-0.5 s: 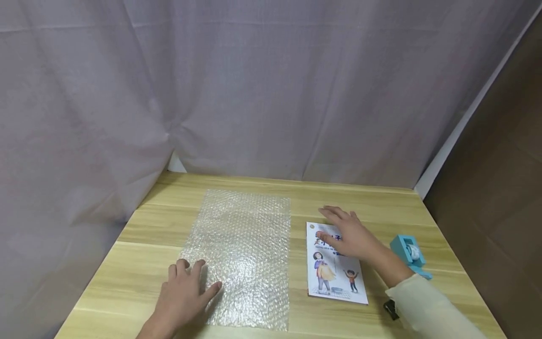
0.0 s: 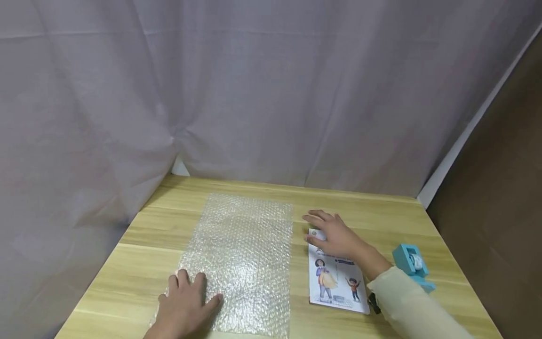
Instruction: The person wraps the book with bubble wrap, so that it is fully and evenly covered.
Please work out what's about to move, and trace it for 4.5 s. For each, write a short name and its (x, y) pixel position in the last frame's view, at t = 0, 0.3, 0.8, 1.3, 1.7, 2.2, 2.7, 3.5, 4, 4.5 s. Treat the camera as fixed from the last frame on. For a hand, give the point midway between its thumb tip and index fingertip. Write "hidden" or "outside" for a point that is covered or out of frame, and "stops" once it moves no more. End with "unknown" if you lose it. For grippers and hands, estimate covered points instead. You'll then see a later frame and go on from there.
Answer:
right hand: (313, 225) (303, 225) (295, 225) (293, 228) (294, 228) (293, 228) (295, 226) (298, 223) stops

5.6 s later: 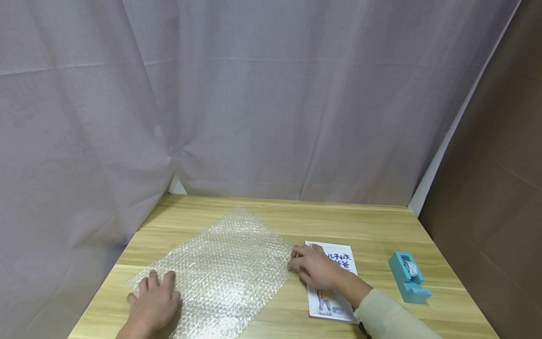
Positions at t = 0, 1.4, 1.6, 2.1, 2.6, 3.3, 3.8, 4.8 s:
left hand: (184, 278) (186, 274) (190, 268) (202, 258) (221, 251) (243, 253) (261, 251) (290, 253)
right hand: (302, 268) (301, 267) (301, 267) (310, 257) (327, 259) (346, 272) (360, 277) (363, 282)

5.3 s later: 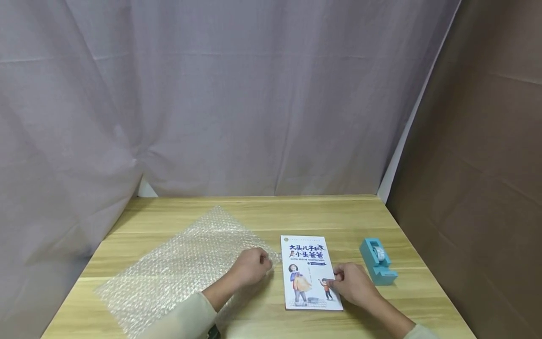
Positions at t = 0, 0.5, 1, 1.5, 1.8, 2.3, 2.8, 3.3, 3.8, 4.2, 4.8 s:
white illustrated children's book: (308, 271) (308, 271) (308, 271) (310, 269) (311, 267) (310, 266) (310, 266) (306, 264) (298, 264) (289, 263) (274, 264)
left hand: (278, 261) (287, 268) (293, 272) (296, 264) (298, 260) (297, 254) (295, 254) (292, 253) (283, 252) (275, 251) (260, 251)
right hand: (338, 279) (338, 280) (338, 278) (338, 278) (339, 278) (339, 271) (342, 267) (340, 265) (331, 265) (323, 266) (308, 268)

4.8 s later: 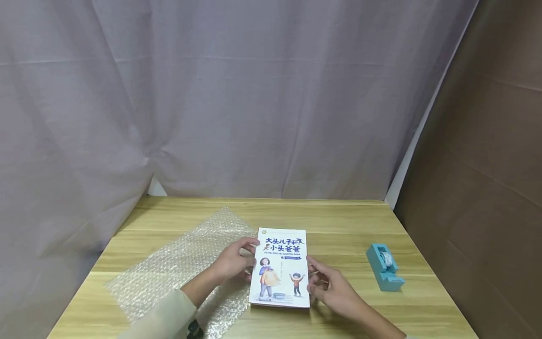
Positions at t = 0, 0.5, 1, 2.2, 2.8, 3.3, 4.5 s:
white illustrated children's book: (281, 266) (269, 266) (259, 266) (238, 264) (226, 265) (217, 265) (207, 264)
left hand: (267, 252) (257, 253) (249, 252) (229, 250) (218, 250) (210, 250) (199, 249)
right hand: (315, 270) (304, 269) (293, 270) (271, 269) (257, 267) (246, 275) (235, 275)

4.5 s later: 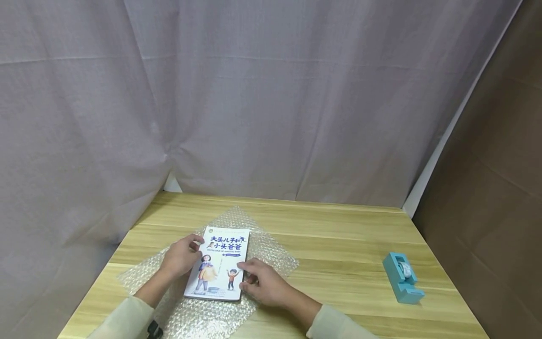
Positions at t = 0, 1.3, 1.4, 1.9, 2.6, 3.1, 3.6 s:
left hand: (211, 247) (216, 249) (216, 249) (216, 249) (218, 240) (219, 227) (220, 226)

